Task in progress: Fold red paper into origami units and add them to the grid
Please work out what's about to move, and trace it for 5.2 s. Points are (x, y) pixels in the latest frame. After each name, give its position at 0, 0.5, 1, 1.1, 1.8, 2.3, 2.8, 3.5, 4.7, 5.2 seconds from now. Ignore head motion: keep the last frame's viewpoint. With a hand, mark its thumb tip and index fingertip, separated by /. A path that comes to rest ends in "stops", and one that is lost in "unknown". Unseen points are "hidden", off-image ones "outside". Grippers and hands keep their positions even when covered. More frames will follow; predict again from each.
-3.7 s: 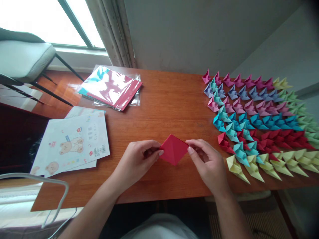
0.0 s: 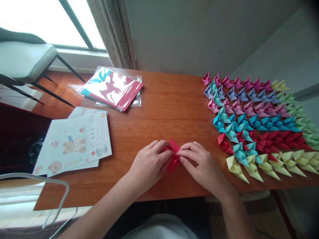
red folded origami paper: (174, 155) (175, 157) (173, 157) (173, 157) (173, 157) (176, 158) (171, 151) (174, 153) (172, 158) (178, 168)
left hand: (172, 158)/(174, 157) (173, 158)/(173, 159) (169, 154)/(173, 143) (168, 153)/(173, 143) (169, 155)/(175, 148) (171, 159)/(175, 152) (191, 195)/(178, 157) (197, 194)/(188, 157) (165, 180)/(161, 154) (169, 168)/(171, 151)
right hand: (182, 157)/(176, 159) (183, 159)/(180, 159) (182, 153)/(182, 155) (182, 152)/(182, 154) (181, 150)/(176, 146) (178, 148)/(172, 145) (181, 148)/(173, 144) (192, 152)/(184, 147) (182, 156)/(185, 155) (184, 163)/(180, 158)

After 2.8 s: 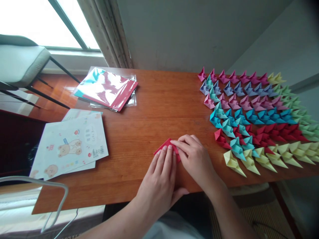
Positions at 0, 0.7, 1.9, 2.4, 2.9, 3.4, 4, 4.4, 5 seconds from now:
red folded origami paper: (168, 149) (171, 151) (170, 156) (174, 166) (171, 155) (170, 157) (170, 150) (168, 150) (169, 147)
left hand: (189, 192)/(176, 154) (195, 191)/(185, 154) (162, 178)/(158, 152) (165, 166)/(167, 149) (163, 156)/(165, 155) (164, 161)/(169, 158) (162, 156)/(167, 148) (163, 150)/(167, 145) (166, 163)/(172, 151)
right hand: (178, 146)/(169, 142) (189, 150)/(181, 144) (180, 154)/(182, 152) (181, 161)/(176, 156) (183, 158)/(179, 159) (182, 160)/(172, 155) (180, 156)/(175, 158) (177, 149)/(178, 154) (176, 148)/(177, 153)

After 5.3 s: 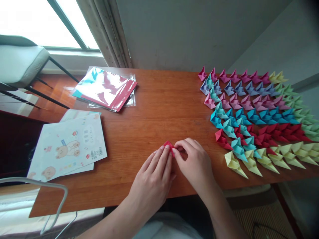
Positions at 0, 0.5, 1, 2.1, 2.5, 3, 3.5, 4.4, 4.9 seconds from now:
red folded origami paper: (168, 147) (170, 149) (165, 151) (166, 149) (167, 149) (167, 149) (168, 150) (168, 148) (176, 166)
left hand: (172, 172)/(174, 153) (178, 178)/(173, 153) (179, 189)/(178, 165) (182, 189)/(176, 159) (186, 189)/(177, 157) (192, 194)/(181, 158) (180, 192)/(174, 159) (157, 163)/(159, 147) (174, 162)/(173, 148)
right hand: (175, 148)/(175, 150) (170, 142)/(168, 142) (170, 142)/(168, 142) (171, 141)/(167, 142) (170, 141)/(167, 142) (176, 143)/(170, 141) (181, 153)/(176, 151) (179, 156)/(179, 159) (185, 161)/(182, 161)

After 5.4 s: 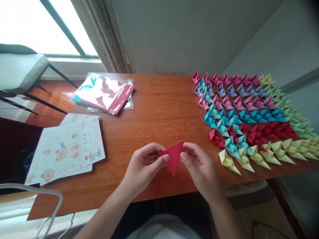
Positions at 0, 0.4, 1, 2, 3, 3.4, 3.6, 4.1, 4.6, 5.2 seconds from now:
red folded origami paper: (173, 157) (173, 157) (168, 149) (169, 155) (170, 156) (175, 150) (176, 146) (166, 149) (161, 150) (162, 161)
left hand: (171, 157)/(168, 157) (171, 155)/(169, 156) (165, 150)/(164, 150) (164, 150)/(165, 149) (164, 152)/(167, 150) (160, 155)/(163, 141) (169, 160)/(172, 145) (163, 160)/(169, 143) (163, 158)/(167, 143) (172, 160)/(172, 156)
right hand: (181, 155)/(178, 148) (176, 156)/(174, 159) (171, 158)/(169, 162) (175, 158)/(168, 159) (175, 159)/(168, 157) (181, 153)/(177, 153) (182, 152)/(177, 148) (173, 156)/(167, 151) (169, 163)/(162, 155) (173, 158)/(170, 153)

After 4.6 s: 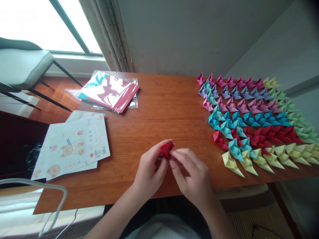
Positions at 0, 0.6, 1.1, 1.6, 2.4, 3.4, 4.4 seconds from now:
red folded origami paper: (166, 149) (168, 160) (164, 170) (167, 170) (171, 153) (176, 160) (178, 157)
left hand: (168, 157)/(172, 143) (178, 160)/(177, 156) (179, 175)/(174, 166) (179, 172)/(176, 166) (167, 158)/(173, 147) (177, 158)/(178, 146) (179, 160)/(176, 161)
right hand: (174, 163)/(168, 154) (178, 157)/(175, 153) (173, 173)/(173, 167) (176, 166)/(176, 164) (177, 163)/(172, 143) (179, 161)/(177, 153) (187, 153)/(185, 151)

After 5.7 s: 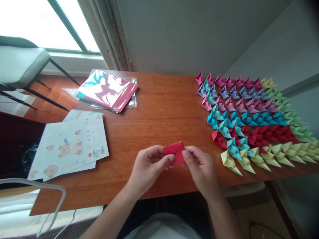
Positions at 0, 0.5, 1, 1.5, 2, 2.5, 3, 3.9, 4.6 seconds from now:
red folded origami paper: (174, 153) (176, 154) (176, 158) (176, 160) (173, 153) stops
left hand: (177, 157)/(173, 159) (177, 157)/(174, 161) (178, 159)/(173, 165) (174, 155)/(175, 163) (167, 152)/(170, 150) (170, 155)/(176, 151) (171, 157)/(175, 154) (166, 156)/(168, 154) (165, 150)/(164, 152)
right hand: (184, 152)/(178, 157) (183, 151)/(180, 154) (182, 151)/(181, 154) (178, 149)/(177, 152) (179, 149)/(176, 151) (178, 154)/(173, 148) (178, 156)/(174, 157) (183, 154)/(179, 155) (178, 148)/(177, 149)

